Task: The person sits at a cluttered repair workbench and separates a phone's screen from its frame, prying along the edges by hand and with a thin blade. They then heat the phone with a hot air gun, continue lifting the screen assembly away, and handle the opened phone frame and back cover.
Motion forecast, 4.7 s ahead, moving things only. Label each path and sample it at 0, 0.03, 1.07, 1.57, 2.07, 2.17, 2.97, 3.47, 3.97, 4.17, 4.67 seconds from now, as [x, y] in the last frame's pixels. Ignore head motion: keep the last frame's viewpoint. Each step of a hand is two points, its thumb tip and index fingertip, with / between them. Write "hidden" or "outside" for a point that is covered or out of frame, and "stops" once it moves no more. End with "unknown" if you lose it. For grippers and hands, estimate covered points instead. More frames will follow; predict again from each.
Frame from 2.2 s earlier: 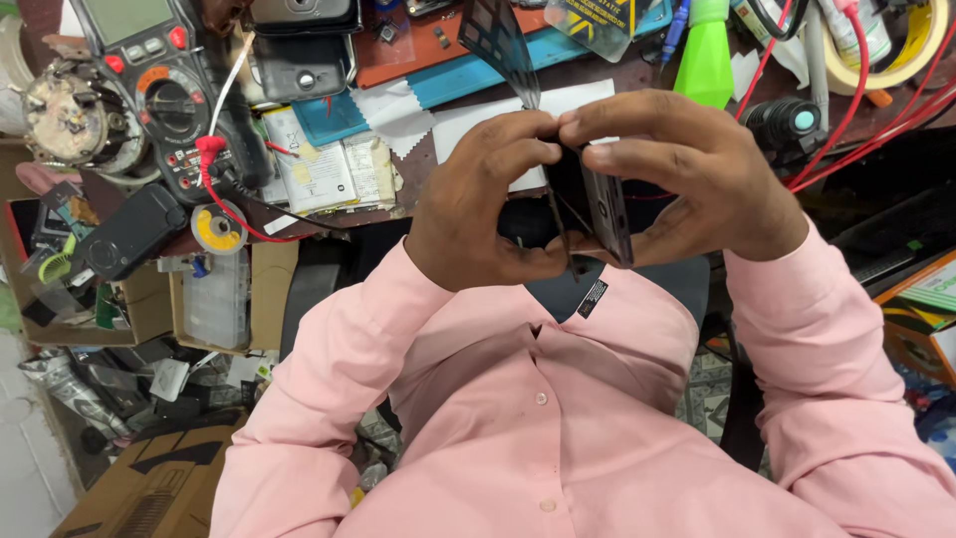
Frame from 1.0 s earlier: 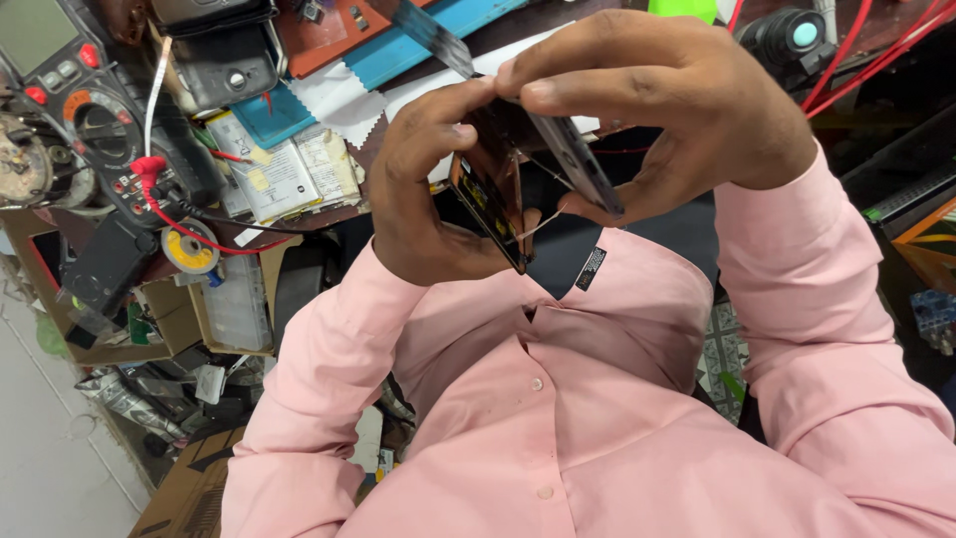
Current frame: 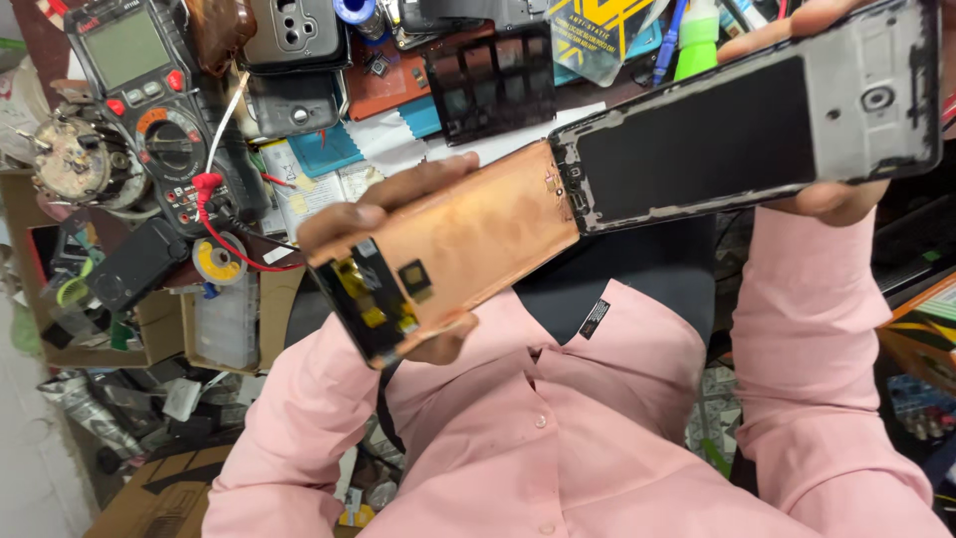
phone frame with battery: [747, 127] [753, 120] [764, 210] [686, 210] [636, 228] [640, 245] [424, 265] [430, 289] [440, 255] [441, 253] [437, 242]
phone screen with copper backing: [448, 251] [444, 246] [341, 158] [245, 92] outside outside hidden hidden hidden hidden hidden
left hand: [481, 307]/[386, 207] [470, 306]/[376, 203] [314, 121]/[306, 93] [211, 80]/[138, 30] outside [258, 122]/[235, 102] [326, 275]/[485, 206] [304, 286]/[485, 191] [330, 236]/[482, 211] [327, 225]/[480, 211] [320, 208]/[476, 184]
right hand: [784, 196]/outside [802, 187]/outside [700, 312]/[828, 191] [661, 276]/[826, 278] [621, 319]/[770, 272] [630, 338]/[800, 277] [575, 313]/[617, 222] [511, 265]/[523, 234] [453, 376]/[435, 357] [493, 311]/[459, 303] [547, 314]/[523, 291]

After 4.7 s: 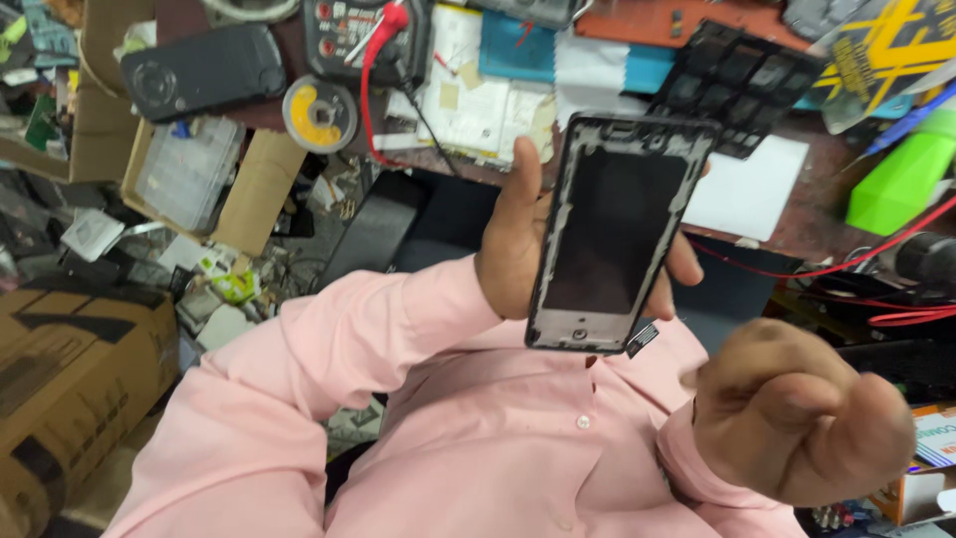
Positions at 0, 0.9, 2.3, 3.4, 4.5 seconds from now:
phone frame with battery: [617, 232] [606, 196] [601, 200] [581, 182] [547, 171]
left hand: [506, 133]/[684, 188] [527, 126]/[658, 168] [538, 140]/[634, 175] [538, 248]/[587, 108] [469, 180]/[573, 143]
right hand: [702, 355]/[705, 327] [711, 435]/[717, 393] [554, 269]/[581, 215] [559, 280]/[573, 270] [623, 325]/[632, 322]

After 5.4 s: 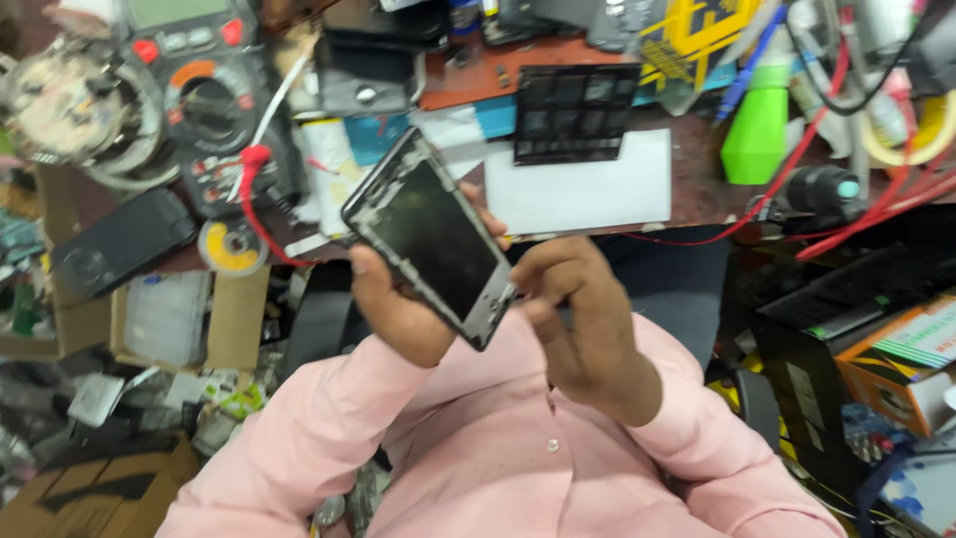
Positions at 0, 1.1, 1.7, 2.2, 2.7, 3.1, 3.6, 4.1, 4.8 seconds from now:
phone frame with battery: [433, 236] [472, 244] [471, 303] [459, 289] [453, 278] [447, 270] [451, 273] [454, 280] [440, 266]
black grid-patterned plastic sheet: [574, 114] [574, 114] [770, 169] hidden hidden hidden hidden hidden hidden
left hand: [341, 252]/[449, 181] [386, 211]/[487, 184] [411, 355]/[477, 219] [401, 356]/[434, 204] [411, 343]/[438, 186] [403, 318]/[435, 188] [409, 329]/[454, 193] [415, 336]/[455, 203] [396, 326]/[437, 183]
right hand: [523, 296]/[543, 295] [604, 167]/[619, 116] [866, 179]/[888, 153] [810, 158]/[816, 157] [622, 236]/[627, 231] [721, 165]/[713, 162] [774, 167]/[749, 160] [602, 179]/[613, 181] [619, 245]/[639, 191]

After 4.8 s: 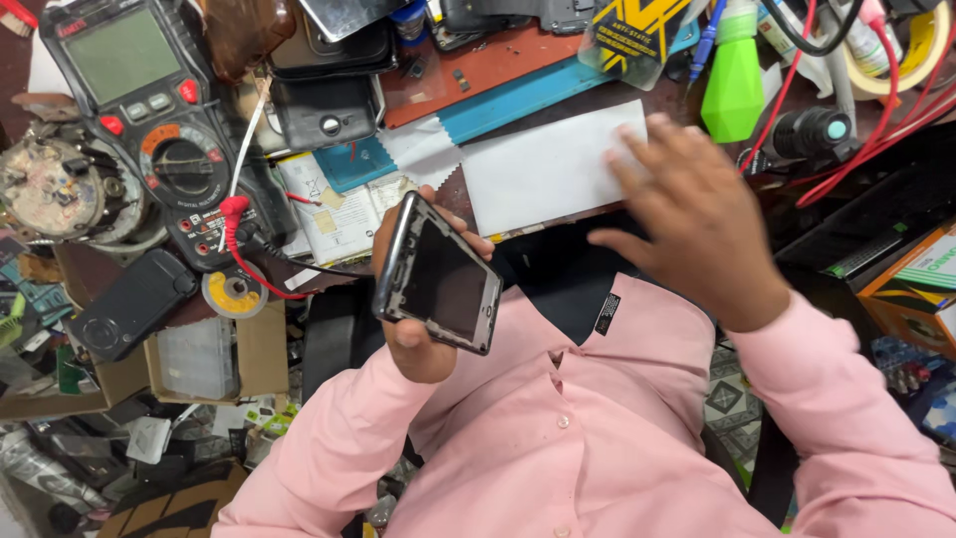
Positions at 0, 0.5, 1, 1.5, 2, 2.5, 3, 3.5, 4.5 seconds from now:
phone frame with battery: [439, 275] [418, 285] [404, 284] [407, 285] [409, 290] [419, 286] [451, 280] [578, 272] [585, 184]
white rectangular paper sheet: [556, 169] [556, 169] [562, 171] [699, 179] [563, 189] [589, 170] [622, 162] stops
left hand: [404, 342]/[424, 192] [374, 363]/[376, 197] [360, 369]/[363, 198] [369, 370]/[366, 199] [364, 373]/[366, 206] [377, 365]/[375, 199] [406, 367]/[400, 181] [573, 378]/[526, 193] [554, 245]/[490, 171]
right hand: [615, 221]/[625, 165] [550, 224]/[553, 196] [543, 219]/[542, 204] [725, 145]/[740, 127] [547, 173]/[553, 141] [533, 248]/[549, 178] [636, 269]/[653, 212] [616, 333]/[630, 197] [641, 246]/[632, 114]

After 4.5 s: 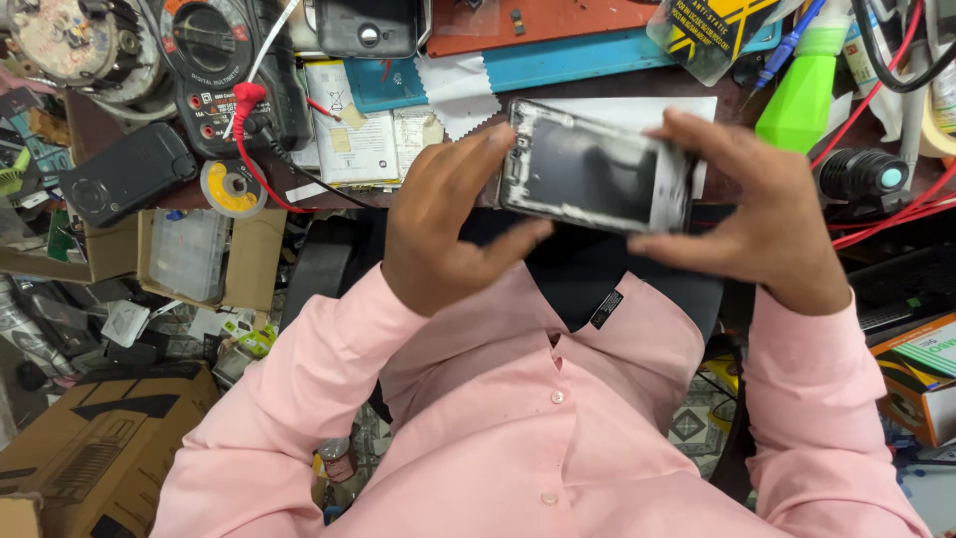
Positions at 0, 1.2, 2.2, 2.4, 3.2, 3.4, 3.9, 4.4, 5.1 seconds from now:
phone frame with battery: [597, 169] [568, 224] [673, 158] [634, 138] [680, 43] [663, 35] [665, 28] stops
left hand: [549, 224]/[501, 126] [570, 310]/[557, 191] [611, 210]/[656, 93] [599, 204]/[623, 99] [667, 175]/[669, 0] [639, 170]/[677, 19] [627, 162]/[650, 53] [895, 358]/[845, 225] [890, 368]/[842, 167]
right hand: [638, 249]/[666, 109] [564, 349]/[531, 242] outside outside [695, 90]/[687, 63] [691, 61]/[698, 32] [688, 85]/[709, 53] outside/[900, 167] [802, 403]/[807, 209]

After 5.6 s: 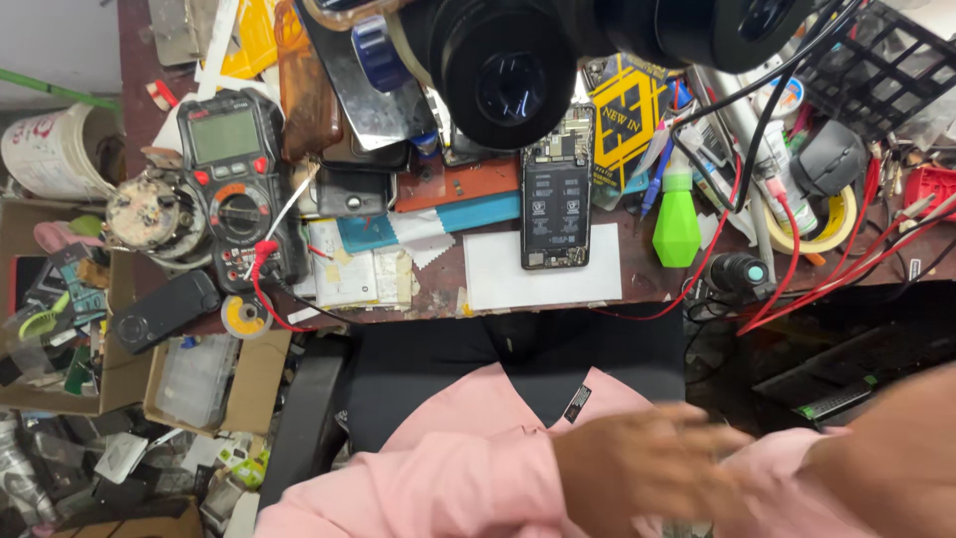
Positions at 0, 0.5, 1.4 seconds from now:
left hand: [675, 509]/[731, 497] [484, 341]/[438, 372] [606, 462]/[607, 336]
right hand: [837, 486]/[888, 403] [694, 352]/[764, 379] [641, 317]/[618, 235]

